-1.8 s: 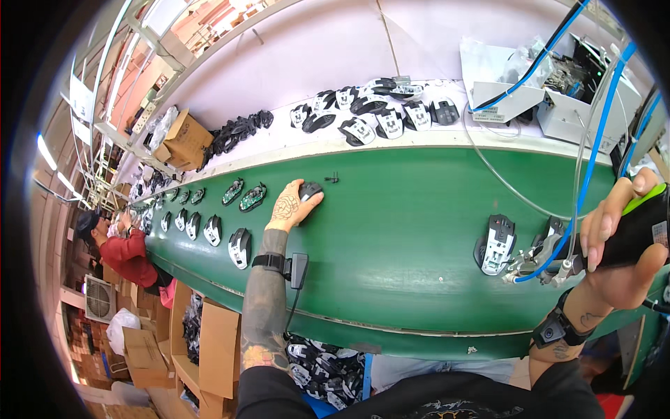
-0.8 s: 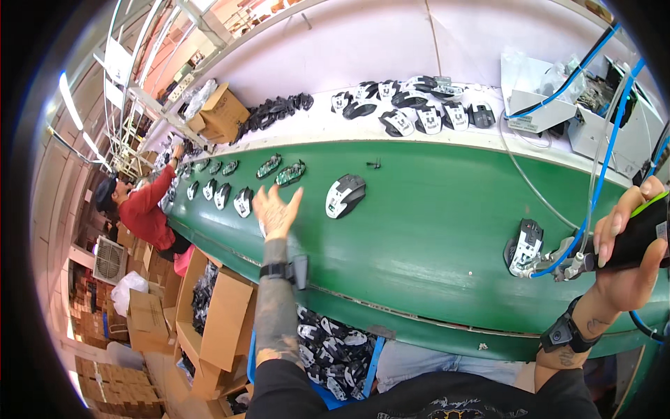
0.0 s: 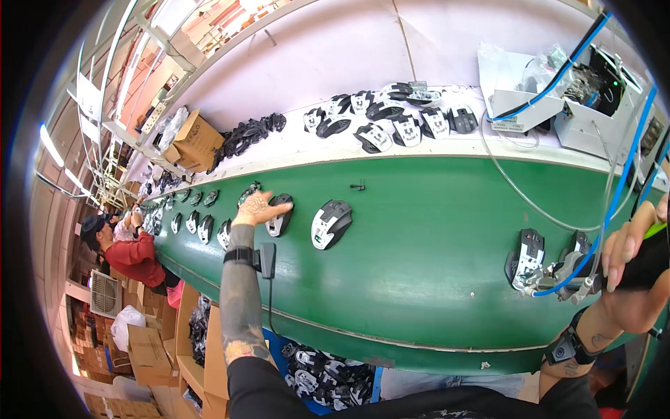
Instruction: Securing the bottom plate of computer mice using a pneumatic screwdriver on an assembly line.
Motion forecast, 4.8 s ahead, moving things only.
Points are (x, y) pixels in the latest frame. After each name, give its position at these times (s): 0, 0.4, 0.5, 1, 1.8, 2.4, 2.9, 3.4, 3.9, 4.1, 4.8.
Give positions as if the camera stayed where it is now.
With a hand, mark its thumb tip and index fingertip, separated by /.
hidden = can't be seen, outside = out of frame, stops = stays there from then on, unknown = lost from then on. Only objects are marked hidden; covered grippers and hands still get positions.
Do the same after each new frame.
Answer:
pneumatic screwdriver with green lever: (623, 268) (636, 247) (647, 216) (657, 231) (599, 269) (597, 272) (610, 300) (566, 318) (558, 324) (579, 322) (601, 263)
black and white computer mouse: (280, 215) (366, 223) (381, 240) (470, 259) (473, 267) (475, 274) (456, 252) (456, 256) (460, 261) (448, 252) (465, 266)
left hand: (293, 206)/(276, 186) (373, 220)/(363, 195) (375, 208)/(376, 194) (448, 233)/(461, 221) (471, 270)/(481, 219) (469, 279)/(488, 228) (450, 231)/(460, 209) (453, 244)/(462, 210) (455, 247)/(462, 211) (440, 225)/(450, 206) (448, 233)/(471, 212)

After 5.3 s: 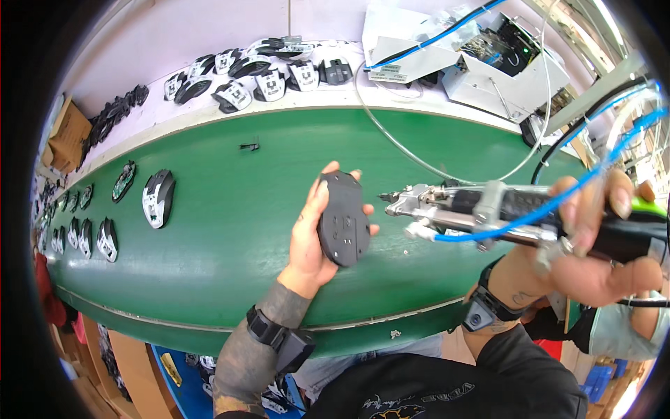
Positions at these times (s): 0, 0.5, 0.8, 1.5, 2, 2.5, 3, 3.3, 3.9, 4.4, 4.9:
pneumatic screwdriver with green lever: (523, 209) (495, 254) (496, 257) (520, 253) (530, 242) (553, 239) (585, 195) (543, 199) (531, 195) (548, 198) (528, 190)
black and white computer mouse: (158, 198) (158, 198) (158, 198) (158, 198) (158, 198) (177, 182) (277, 179) (331, 202) (358, 219) (338, 202) (348, 207)
black and white computer mouse: (342, 219) (310, 210) (307, 213) (316, 189) (377, 200) stops
left hand: (322, 186)/(341, 164) (288, 178)/(311, 154) (287, 179)/(309, 155) (341, 198)/(331, 167) (290, 166)/(272, 148) (195, 180)/(180, 160) (262, 151)/(274, 135) (312, 169)/(330, 146) (353, 197)/(367, 169) (320, 180)/(329, 159) (327, 192)/(345, 158)
right hand: (647, 301)/(652, 174) (635, 332)/(648, 185) (632, 352)/(652, 206) unknown

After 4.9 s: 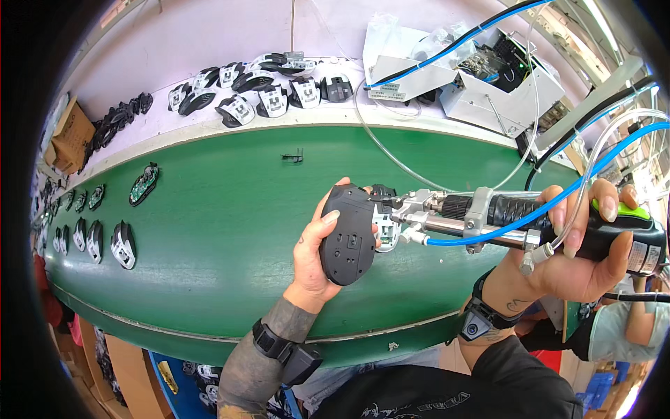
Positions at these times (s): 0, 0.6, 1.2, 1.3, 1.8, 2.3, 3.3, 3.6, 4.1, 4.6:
pneumatic screwdriver with green lever: (516, 213) (517, 254) (475, 255) (479, 255) (472, 258) (525, 263) (514, 255) (508, 248) (517, 232) (520, 237)
black and white computer mouse: (347, 234) (309, 213) (302, 223) (304, 222) (301, 227) (305, 223) (314, 208) (300, 221) (368, 202) (368, 202)
black and white computer mouse: (124, 245) (124, 245) (124, 245) (124, 245) (124, 245) (124, 245) (124, 245) (124, 245) (133, 228) (162, 172)
left hand: (329, 214)/(346, 180) (294, 188)/(307, 166) (295, 193)/(311, 162) (296, 192)/(312, 162) (290, 193)/(309, 164) (300, 190)/(310, 173) (350, 213)/(337, 182) (332, 206)/(314, 180) (149, 224)/(121, 210) (167, 193)/(164, 152)
right hand: (629, 246)/(632, 188) (631, 292)/(643, 213) (613, 295)/(625, 207) (615, 297)/(627, 209) (613, 296)/(623, 208) (641, 308)/(652, 216) (648, 251)/(634, 171) (629, 232)/(620, 160) (619, 207)/(605, 131) (621, 214)/(604, 136)

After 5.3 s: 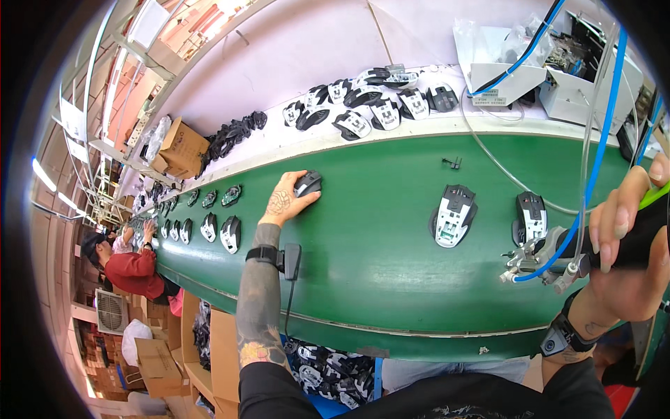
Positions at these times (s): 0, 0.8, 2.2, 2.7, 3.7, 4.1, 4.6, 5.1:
pneumatic screwdriver with green lever: (586, 246) (623, 251) (598, 242) (599, 235) (572, 273) (554, 278) (602, 288) (562, 292)
black and white computer mouse: (306, 185) (377, 202) (458, 245) (445, 236) (424, 226) (422, 226) (431, 227) (441, 236)
left hand: (316, 195)/(304, 172) (363, 175)/(367, 164) (458, 239)/(460, 198) (432, 220)/(445, 189) (417, 205)/(428, 179) (412, 211)/(425, 179) (426, 206)/(429, 187) (437, 217)/(447, 191)

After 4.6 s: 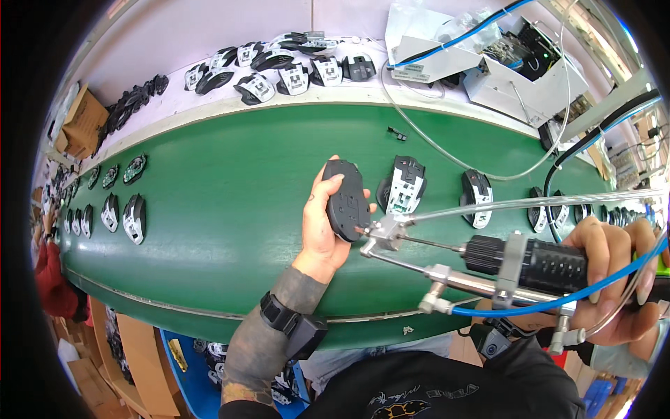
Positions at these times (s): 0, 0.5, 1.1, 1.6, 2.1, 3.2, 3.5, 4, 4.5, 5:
pneumatic screwdriver with green lever: (553, 267) (514, 272) (514, 260) (550, 250) (548, 243) (542, 235) (539, 232) (580, 231) (564, 217) (530, 223)
black and white computer mouse: (347, 200) (362, 212) (318, 195) (310, 209) (338, 210) stops
black and white computer mouse: (134, 219) (134, 219) (134, 219) (134, 219) (143, 212) (166, 186) (172, 186) (188, 195) (327, 204) (366, 228)
left hand: (335, 178)/(338, 157) (349, 190)/(359, 162) (378, 192)/(362, 152) (357, 187)/(340, 159) (162, 207)/(135, 207) (184, 191)/(162, 163) (192, 187)/(165, 169) (215, 193)/(198, 166) (318, 174)/(331, 149) (356, 216)/(373, 175)
right hand: (644, 320)/(660, 244) (631, 334)/(636, 274) (643, 305)/(629, 237) (626, 240)/(620, 170) (622, 212)/(609, 150) (619, 230)/(624, 158) (616, 226)/(615, 156) (607, 229)/(598, 158) (645, 269)/(622, 144) (640, 321)/(665, 209)

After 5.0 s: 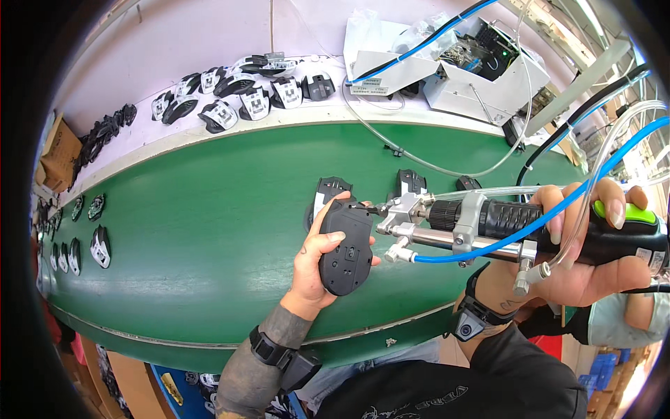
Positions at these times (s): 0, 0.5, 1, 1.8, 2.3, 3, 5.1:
pneumatic screwdriver with green lever: (511, 221) (511, 218) (512, 218) (538, 257) (488, 278) (507, 258) hidden
black and white computer mouse: (345, 247) (345, 247) (333, 242) (317, 226) (328, 230) (306, 216) (320, 209)
black and white mouse shell: (100, 246) (100, 246) (100, 246) (100, 246) (100, 246) (100, 246) (116, 227)
left hand: (336, 236)/(348, 193) (338, 234)/(345, 189) (322, 244)/(333, 184) (308, 218)/(312, 177) (319, 231)/(324, 180) (280, 195)/(287, 172) (123, 230)/(101, 219)
right hand: (638, 295)/(647, 182) (642, 296)/(650, 183) (639, 293)/(649, 176) (654, 304)/(649, 233) (638, 325)/(650, 200) (640, 320)/(637, 219) unknown

